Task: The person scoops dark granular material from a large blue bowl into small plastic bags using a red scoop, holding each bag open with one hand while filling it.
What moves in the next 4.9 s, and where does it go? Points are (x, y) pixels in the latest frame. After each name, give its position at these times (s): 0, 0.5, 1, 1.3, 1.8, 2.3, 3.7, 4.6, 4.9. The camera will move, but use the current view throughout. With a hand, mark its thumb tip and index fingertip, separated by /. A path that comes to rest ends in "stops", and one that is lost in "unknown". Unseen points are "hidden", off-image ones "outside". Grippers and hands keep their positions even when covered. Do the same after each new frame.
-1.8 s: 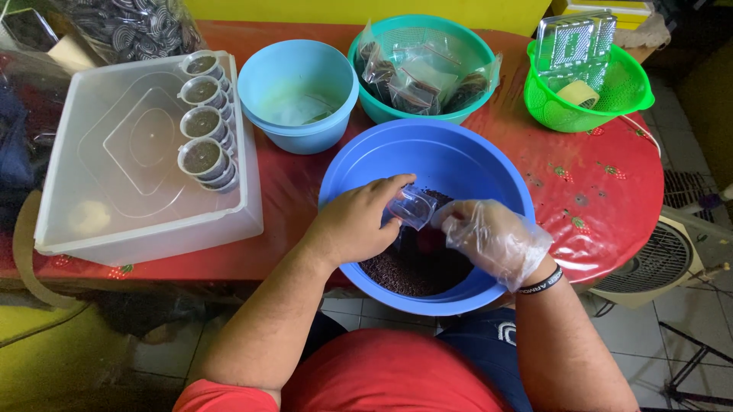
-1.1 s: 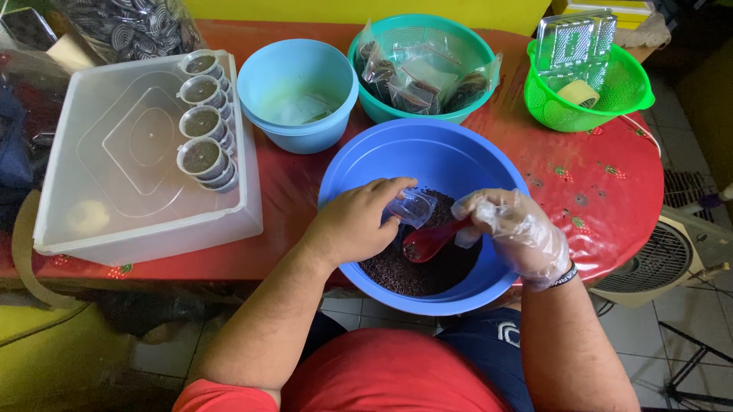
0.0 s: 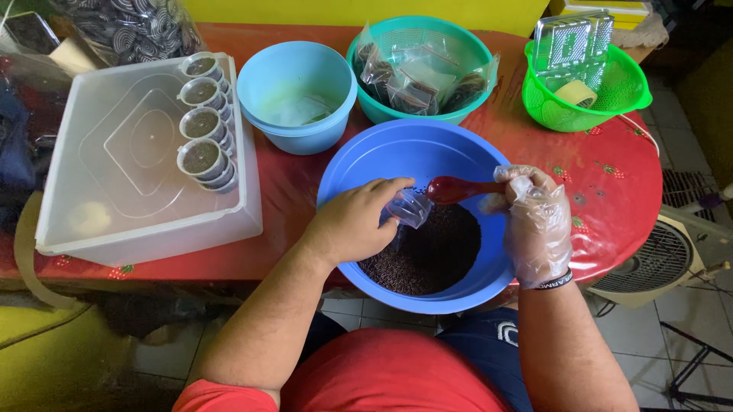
red plastic scoop: (460, 189) (435, 229) (428, 253) (430, 240) (448, 213) (445, 201) (438, 231) (431, 250) (431, 253)
right hand: (511, 178)/(501, 177) (456, 208)/(445, 211) (440, 223)/(430, 230) (465, 218)/(449, 219) (506, 194)/(494, 195) (493, 191)/(485, 191) (456, 205)/(448, 207) (433, 233)/(433, 231) (435, 240)/(436, 228)

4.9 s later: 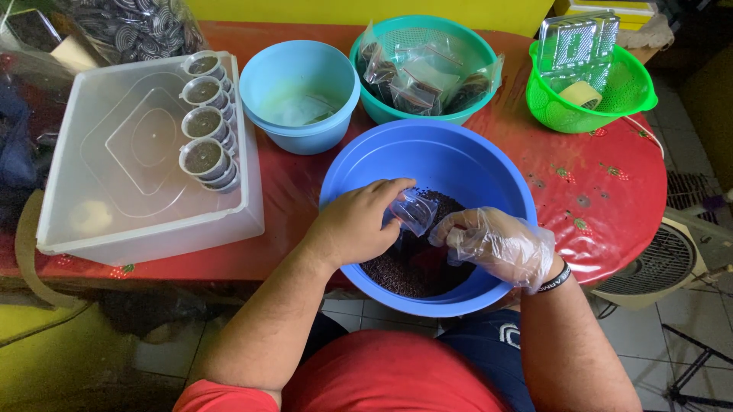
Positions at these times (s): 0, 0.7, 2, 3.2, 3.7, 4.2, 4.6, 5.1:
red plastic scoop: (433, 255) (432, 250) (431, 256) (454, 214) (448, 190) (432, 241) (429, 257) (446, 194)
right hand: (437, 242)/(438, 230) (430, 243)/(439, 226) (440, 239)/(435, 237) (515, 192)/(502, 193) (501, 192)/(496, 193) (447, 220)/(436, 220) (448, 230)/(437, 239) (507, 189)/(496, 187)

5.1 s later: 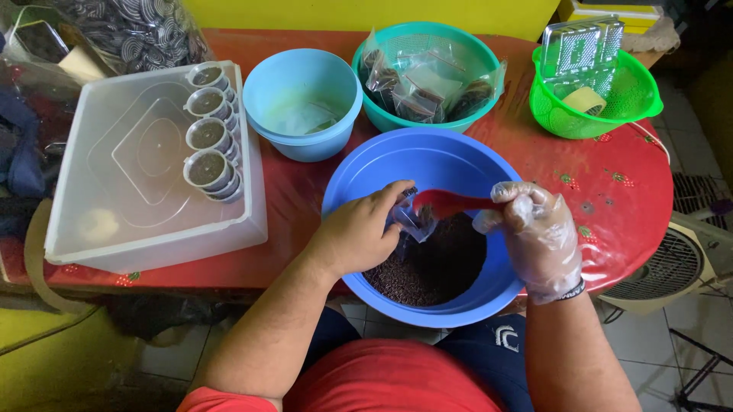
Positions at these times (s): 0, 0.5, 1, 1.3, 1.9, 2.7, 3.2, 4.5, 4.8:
red plastic scoop: (449, 204) (434, 236) (432, 256) (449, 218) (451, 217) (440, 228) (430, 260) (428, 253) (429, 262)
small clear plastic bag: (412, 219) (413, 216) (398, 211) (404, 215) (411, 217) (396, 244) (401, 239) (405, 228) (405, 228)
left hand: (395, 227)/(411, 181) (388, 214)/(401, 214) (372, 205)/(379, 216) (385, 218)/(393, 223) (388, 216)/(397, 219) (366, 212)/(375, 236) (376, 211)/(384, 231) (383, 211)/(394, 220) (385, 212)/(399, 218)
right hand: (510, 199)/(499, 197) (456, 223)/(442, 224) (466, 229)/(453, 237) (510, 201)/(497, 199) (479, 198)/(471, 197) (455, 208)/(449, 207) (443, 234)/(434, 242) (440, 231)/(430, 235) (449, 231)/(435, 243)

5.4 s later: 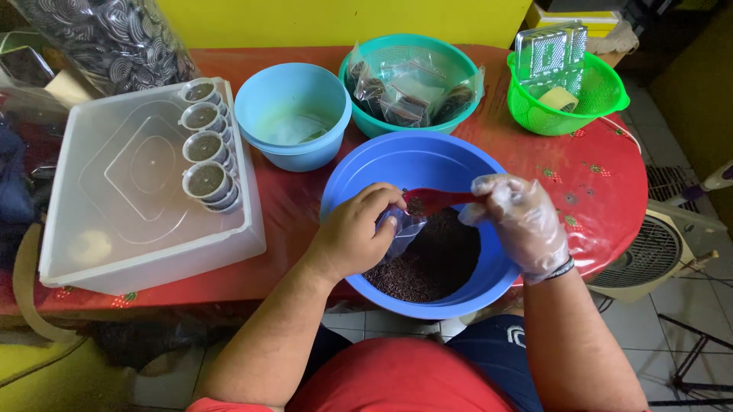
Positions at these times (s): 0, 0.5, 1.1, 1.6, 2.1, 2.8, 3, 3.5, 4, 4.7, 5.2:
red plastic scoop: (439, 199) (431, 235) (436, 246) (448, 209) (451, 192) (432, 245) (441, 234) (435, 196) (431, 234) (436, 237) (439, 201)
left hand: (390, 216)/(403, 206) (417, 249)/(406, 201) (410, 252)/(409, 190) (419, 268)/(409, 194) (415, 261)/(404, 188) (413, 263)/(408, 190) (418, 273)/(409, 191) (416, 269)/(402, 186) (418, 266)/(404, 184) stops
right hand: (487, 195)/(477, 191) (441, 220)/(433, 219) (470, 214)/(454, 219) (501, 188)/(490, 184) (487, 175)/(478, 175) (460, 213)/(443, 224) (482, 203)/(471, 204) (481, 199)/(475, 192) (441, 216)/(436, 219) (473, 204)/(458, 211) (484, 198)/(476, 189)

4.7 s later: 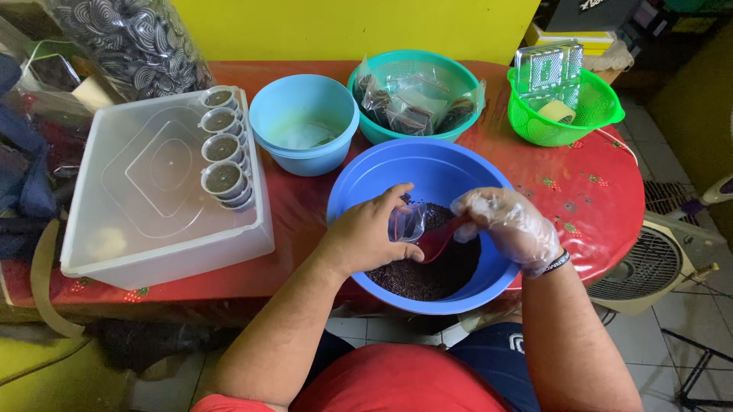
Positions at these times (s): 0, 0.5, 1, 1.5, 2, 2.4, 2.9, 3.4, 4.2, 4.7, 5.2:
red plastic scoop: (439, 238) (442, 203) (455, 191) (432, 245) (439, 228) (438, 240) (437, 249) (456, 211) (435, 239) (438, 253) (451, 209)
right hand: (474, 206)/(460, 213) (485, 200)/(477, 192) (494, 177)/(484, 175) (440, 228)/(435, 229) (447, 210)/(446, 210) (445, 215)/(439, 220) (443, 224)/(439, 227) (493, 183)/(491, 186) (442, 220)/(440, 219) (446, 215)/(438, 227) (488, 184)/(484, 184)

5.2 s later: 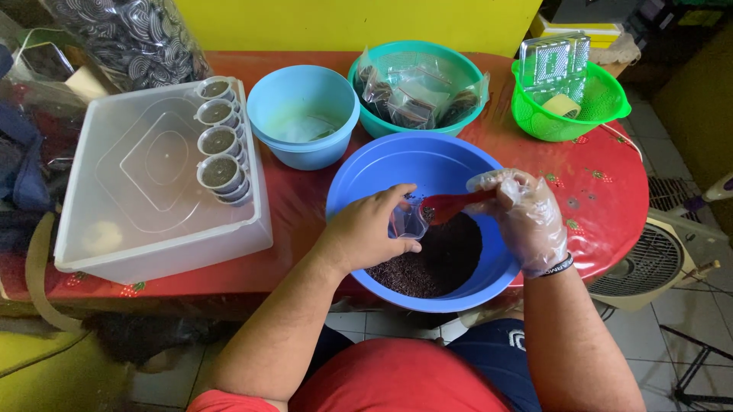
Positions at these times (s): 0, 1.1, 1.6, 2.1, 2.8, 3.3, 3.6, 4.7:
red plastic scoop: (452, 205) (440, 256) (451, 223) (453, 192) (441, 252) (452, 225) (449, 200) (450, 230)
right hand: (491, 180)/(487, 180) (439, 251)/(436, 238) (497, 187)/(483, 191) (497, 177)/(489, 182) (443, 228)/(440, 231) (492, 187)/(479, 189) (497, 182)/(489, 183) (487, 188)/(473, 195)

